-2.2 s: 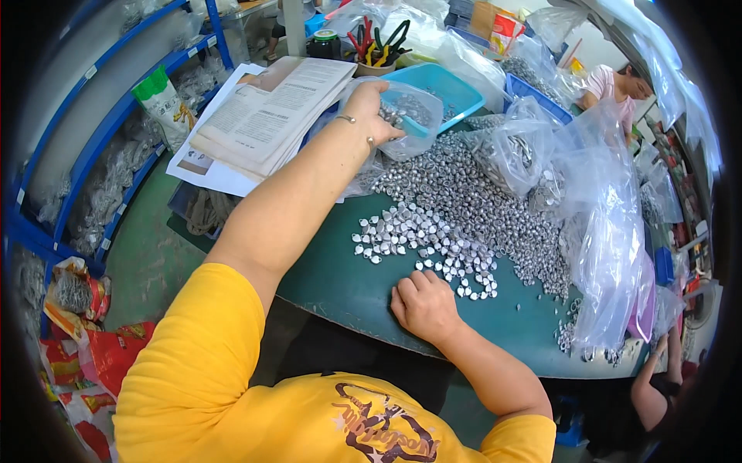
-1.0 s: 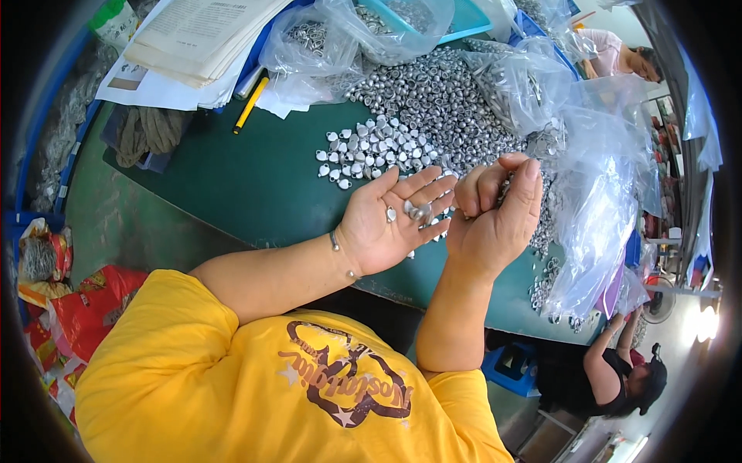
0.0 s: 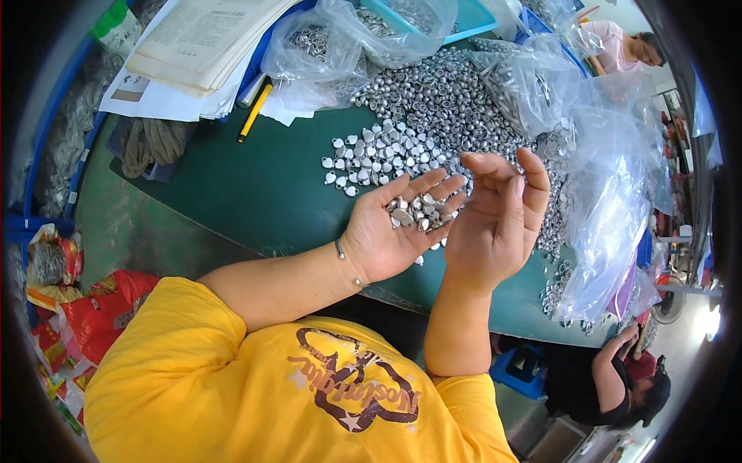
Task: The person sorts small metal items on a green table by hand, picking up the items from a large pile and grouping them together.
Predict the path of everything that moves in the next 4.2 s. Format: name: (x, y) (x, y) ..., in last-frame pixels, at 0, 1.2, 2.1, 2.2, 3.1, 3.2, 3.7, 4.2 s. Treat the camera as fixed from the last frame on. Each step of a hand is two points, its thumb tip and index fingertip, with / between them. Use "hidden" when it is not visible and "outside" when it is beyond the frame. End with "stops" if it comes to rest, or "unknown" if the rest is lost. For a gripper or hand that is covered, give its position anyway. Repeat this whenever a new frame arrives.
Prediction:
handful of silver heart charms: (420, 213) (413, 214) (407, 211) (406, 191) (396, 202) (395, 203) hidden hidden
left hand: (408, 175)/(443, 171) (397, 170)/(442, 171) (410, 182)/(433, 177) (412, 157)/(433, 155) (395, 207)/(406, 197) (392, 205)/(403, 193) (414, 204)/(410, 194) (402, 193)/(408, 182)
right hand: (528, 186)/(527, 149) (497, 250)/(489, 237) (496, 249)/(487, 238) (497, 251)/(488, 239) (430, 234)/(435, 226) (443, 234)/(447, 231) (463, 213)/(461, 220) (465, 206)/(460, 206)

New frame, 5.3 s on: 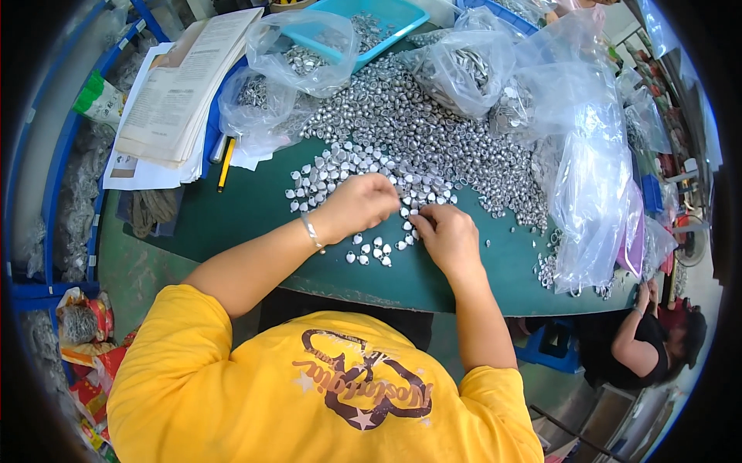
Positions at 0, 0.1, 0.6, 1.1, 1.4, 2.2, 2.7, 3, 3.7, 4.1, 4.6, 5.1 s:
handful of silver heart charms: hidden hidden hidden hidden hidden hidden (412, 222) (400, 227) (372, 240) (342, 220) (320, 123) hidden
left hand: (395, 207)/(396, 199) (404, 216)/(403, 205) (409, 207)/(407, 198) (402, 231)/(402, 221) (395, 221)/(396, 218) (413, 242)/(414, 232) (430, 236)/(425, 228) (426, 239)/(426, 230) (372, 246)/(376, 235) (360, 206)/(366, 212) (321, 88)/(330, 99) (369, 219)/(377, 197)
right hand: (417, 216)/(423, 215) (413, 216)/(422, 216) (432, 206)/(435, 201) (428, 221)/(427, 217) (452, 232)/(447, 232) (444, 251)/(452, 244) (439, 260)/(448, 253) (463, 244)/(460, 248) (402, 250)/(403, 241) (400, 246)/(395, 236) (420, 208)/(420, 197) (400, 261)/(402, 255)

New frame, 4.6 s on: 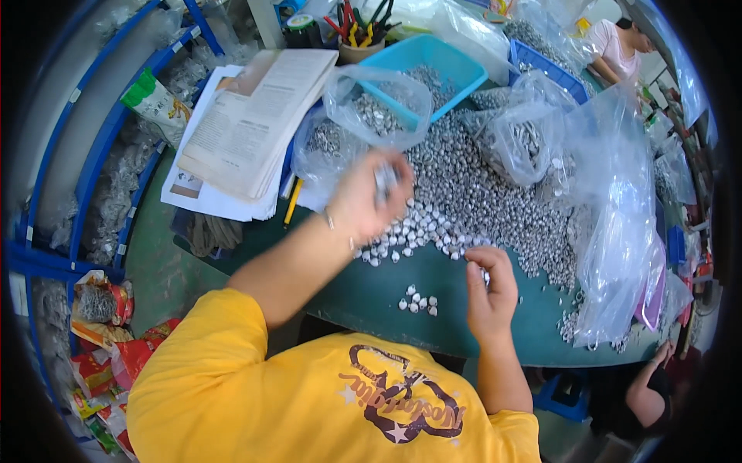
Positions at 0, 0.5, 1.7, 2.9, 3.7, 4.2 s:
handful of silver heart charms: hidden hidden (364, 287) (363, 279) (368, 260) (371, 248)
left hand: (388, 147)/(396, 160) (420, 272)/(429, 254) (370, 272)/(381, 284) (381, 269)/(381, 270) (393, 257)/(396, 247) (385, 254)/(383, 250)
right hand: (467, 268)/(467, 258) (440, 309)/(443, 303) (420, 300)/(421, 290) (446, 278)/(446, 275) (425, 263)/(427, 255) (416, 264)/(418, 264)

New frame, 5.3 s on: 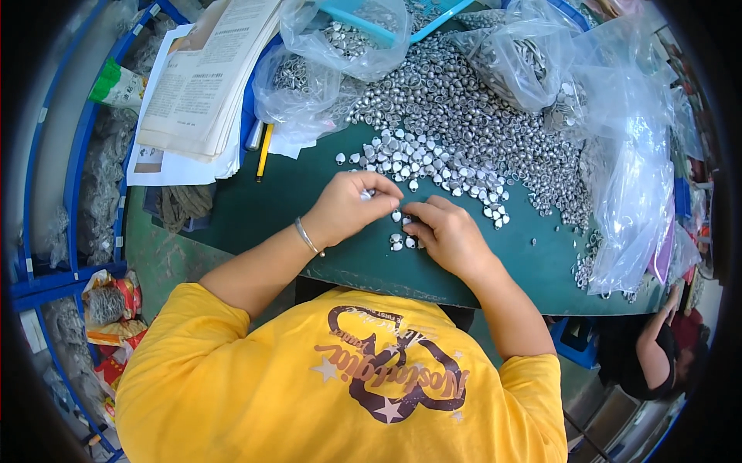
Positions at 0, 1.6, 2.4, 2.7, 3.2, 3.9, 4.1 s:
handful of silver heart charms: (368, 194) (384, 240) hidden hidden hidden hidden hidden
handful of silver heart charms: hidden hidden hidden hidden hidden (391, 173) (426, 157)
left hand: (393, 202)/(397, 196) (405, 181)/(430, 203) (351, 68)/(382, 81) (367, 95)/(377, 98) (426, 179)/(446, 158) (402, 182)/(402, 173) (437, 165)/(434, 159)
right hand: (413, 226)/(413, 213) (389, 228)/(393, 218) (462, 241)/(466, 232) (456, 196)/(470, 165) (423, 245)/(424, 218) (490, 174)/(493, 172) (472, 170)/(479, 167)

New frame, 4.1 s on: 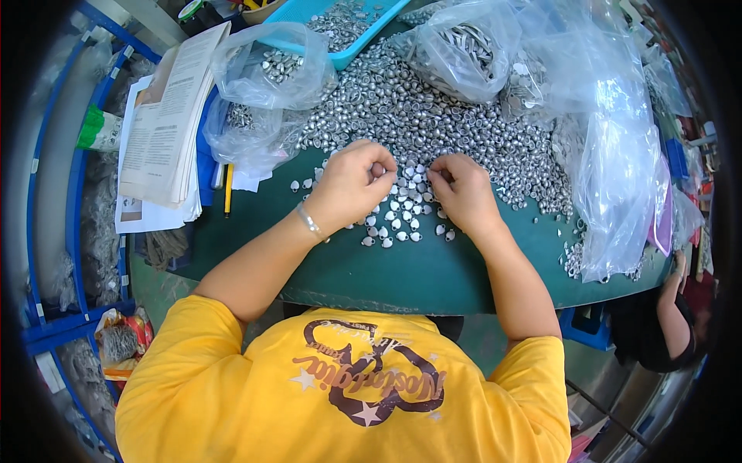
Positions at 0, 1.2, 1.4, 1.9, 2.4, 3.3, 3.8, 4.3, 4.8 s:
handful of silver heart charms: (378, 170) (384, 157) (385, 155) hidden hidden hidden hidden (379, 170) (371, 172)
left hand: (390, 177)/(387, 170) (406, 174)/(408, 164) (399, 155)/(401, 155) (415, 193)/(411, 181) (396, 195)/(396, 181) (384, 183)/(385, 178) (403, 197)/(404, 187) (398, 176)/(399, 169) (399, 186)/(399, 184)
right hand: (431, 174)/(439, 169) (440, 180)/(436, 171) (440, 172)/(437, 166) (437, 179)/(438, 180) (445, 177)/(442, 175) (418, 203)/(417, 195) (431, 193)/(431, 185) (449, 188)/(448, 187) (457, 190)/(455, 189)

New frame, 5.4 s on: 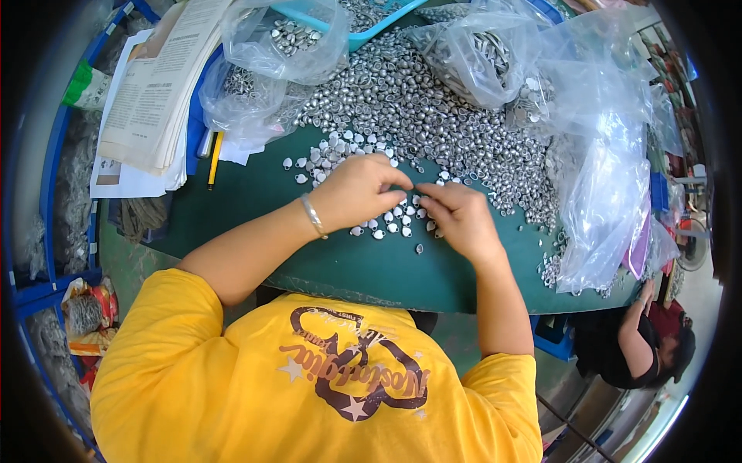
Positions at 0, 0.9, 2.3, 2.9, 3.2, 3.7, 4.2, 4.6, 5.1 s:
handful of silver heart charms: hidden hidden hidden hidden hidden (402, 176) (399, 193) (395, 207) (407, 236)
left hand: (399, 197)/(403, 189) (415, 214)/(415, 208) (442, 181)/(438, 180) (437, 206)/(439, 200) (426, 217)/(427, 211) (431, 190)/(429, 185) (413, 226)/(417, 214) (422, 186)/(424, 197) (418, 189)/(431, 200)
right hand: (429, 203)/(426, 193) (462, 205)/(458, 201) (451, 191)/(455, 184) (465, 193)/(468, 187) (464, 189)/(466, 186) (457, 182)/(462, 175) (458, 196)/(461, 190) (472, 207)/(467, 200) (414, 213)/(416, 204)

